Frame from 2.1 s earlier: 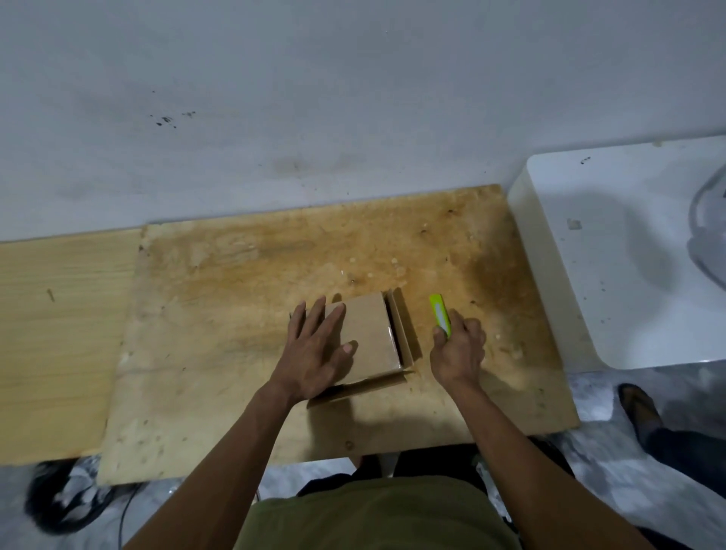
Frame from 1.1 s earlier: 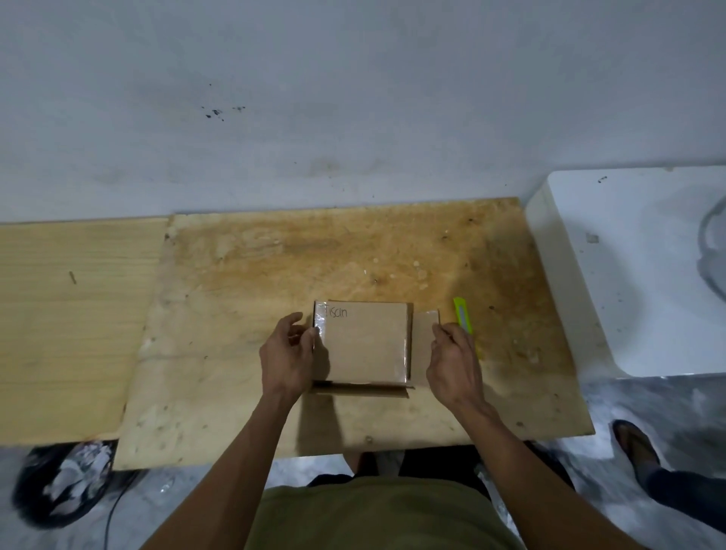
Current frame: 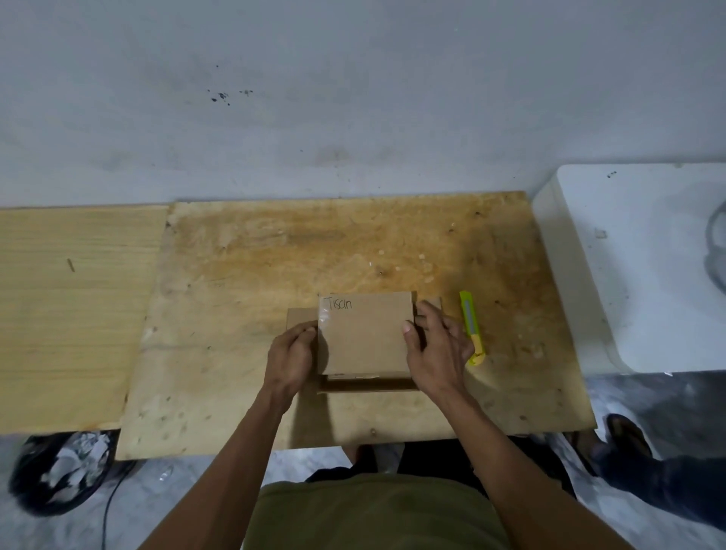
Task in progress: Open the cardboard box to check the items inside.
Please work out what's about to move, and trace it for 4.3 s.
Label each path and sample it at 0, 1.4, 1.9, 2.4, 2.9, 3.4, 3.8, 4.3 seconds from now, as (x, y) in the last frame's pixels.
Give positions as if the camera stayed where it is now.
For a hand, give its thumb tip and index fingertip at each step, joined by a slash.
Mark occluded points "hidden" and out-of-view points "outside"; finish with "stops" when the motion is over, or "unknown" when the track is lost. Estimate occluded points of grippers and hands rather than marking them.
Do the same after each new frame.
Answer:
brown cardboard box: (364, 338) (367, 307) (366, 303) (365, 304) (365, 312) (365, 310) stops
left hand: (309, 332)/(326, 324) (341, 321)/(323, 282) (332, 331)/(331, 256) (335, 336)/(322, 265) (362, 389)/(338, 319) (362, 371)/(334, 315) (311, 241)/(292, 239) (309, 224)/(311, 232)
right hand: (409, 324)/(417, 306) (411, 268)/(432, 220) (370, 298)/(399, 248) (376, 310)/(403, 262) (377, 378)/(407, 317) (385, 357)/(409, 313) (420, 230)/(434, 225) (413, 213)/(414, 232)

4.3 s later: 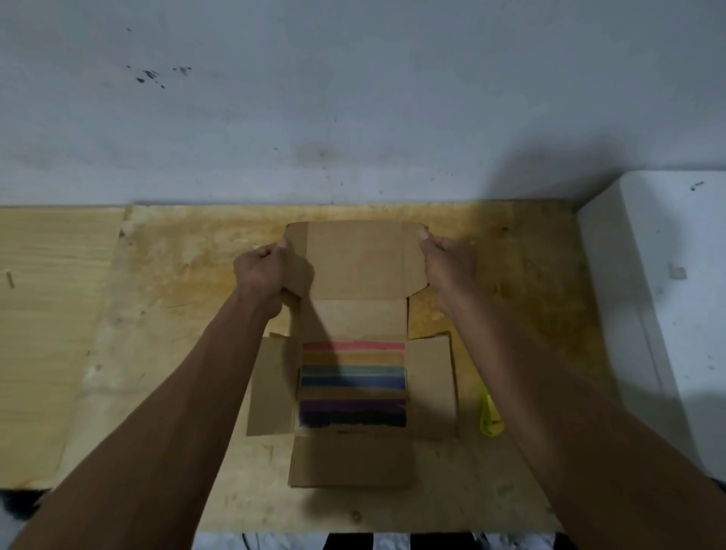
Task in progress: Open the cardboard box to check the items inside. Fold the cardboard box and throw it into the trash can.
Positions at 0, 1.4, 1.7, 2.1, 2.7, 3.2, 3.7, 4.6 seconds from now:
brown cardboard box: (354, 347) (343, 410) (347, 412) (349, 412) (349, 414) (349, 409) (349, 404) (552, 497)
left hand: (287, 242)/(289, 253) (294, 336)/(310, 333) (317, 380)/(324, 368) (315, 418)/(320, 367) (305, 404)/(267, 366) (323, 402)/(326, 388) (329, 395)/(287, 363) (537, 465)/(511, 394)
right hand: (420, 231)/(422, 253) (391, 356)/(394, 328) (382, 384)/(383, 359) (378, 414)/(380, 370) (390, 422)/(424, 357) (376, 397)/(383, 371) (366, 394)/(414, 363) (622, 508)/(676, 468)

